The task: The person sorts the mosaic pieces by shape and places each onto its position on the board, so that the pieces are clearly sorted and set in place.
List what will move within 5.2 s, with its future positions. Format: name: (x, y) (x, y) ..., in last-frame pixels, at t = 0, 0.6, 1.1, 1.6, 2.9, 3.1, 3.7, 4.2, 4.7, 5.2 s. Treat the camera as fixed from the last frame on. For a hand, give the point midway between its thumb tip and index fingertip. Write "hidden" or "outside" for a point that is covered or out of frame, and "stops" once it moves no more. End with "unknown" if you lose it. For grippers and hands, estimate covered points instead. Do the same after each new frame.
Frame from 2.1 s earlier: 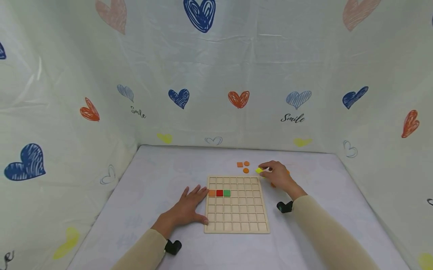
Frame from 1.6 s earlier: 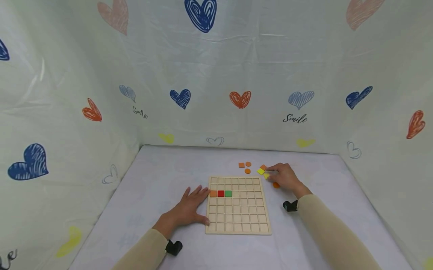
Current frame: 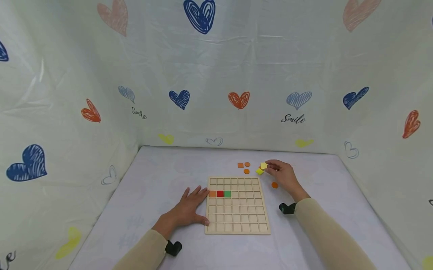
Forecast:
yellow square tile: (264, 166) (259, 166) (255, 167) (250, 171) (239, 185) (238, 186) (236, 191) stops
right hand: (265, 167) (259, 167) (256, 168) (250, 173) (239, 188) (238, 190) (235, 193) (234, 195) stops

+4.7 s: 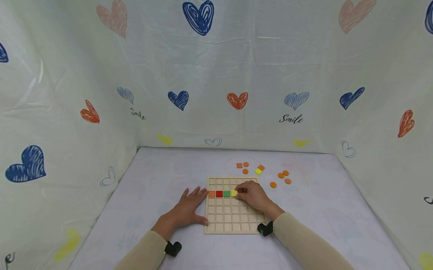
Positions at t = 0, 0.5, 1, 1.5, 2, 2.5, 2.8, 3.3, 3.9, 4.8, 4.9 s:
right hand: (233, 196) (233, 196) (233, 196) (240, 185) (257, 165) (260, 167) (260, 169) (263, 170) (267, 165) (262, 166) (261, 166)

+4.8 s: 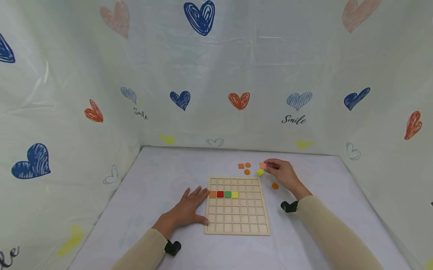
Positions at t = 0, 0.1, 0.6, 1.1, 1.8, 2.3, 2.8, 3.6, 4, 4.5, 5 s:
orange square tile: (262, 165) (262, 166) (258, 170) (255, 174) (251, 178) (249, 182) (245, 188) (243, 193) stops
right hand: (263, 166) (263, 167) (259, 170) (256, 175) (252, 180) (249, 184) (244, 190) (242, 194) (242, 195) (242, 196) (246, 190)

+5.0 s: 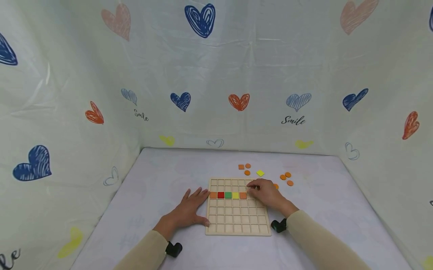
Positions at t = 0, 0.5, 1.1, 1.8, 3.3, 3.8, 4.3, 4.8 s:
yellow square tile: (260, 173) (260, 173) (260, 173) (259, 167) (254, 165) (253, 168) (253, 175) (253, 182)
right hand: (246, 190) (260, 173) (261, 174) (260, 168) (255, 167) (254, 170) (254, 176) (254, 184)

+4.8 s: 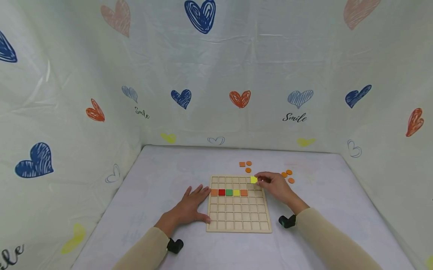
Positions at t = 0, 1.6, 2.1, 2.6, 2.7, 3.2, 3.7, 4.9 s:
yellow square tile: (254, 180) (252, 193) stops
right hand: (255, 182) (252, 194) (251, 194) (252, 194) (251, 194) (253, 180) (247, 165) (236, 164)

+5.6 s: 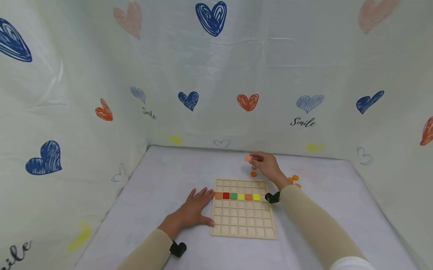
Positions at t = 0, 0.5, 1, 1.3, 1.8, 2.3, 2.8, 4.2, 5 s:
orange square tile: (248, 158) (253, 160) (258, 163) (261, 167) (266, 175) (269, 181) (268, 190) (265, 197) (265, 197)
right hand: (248, 159) (253, 161) (258, 164) (261, 169) (266, 176) (269, 182) (269, 192) (265, 199) (265, 199)

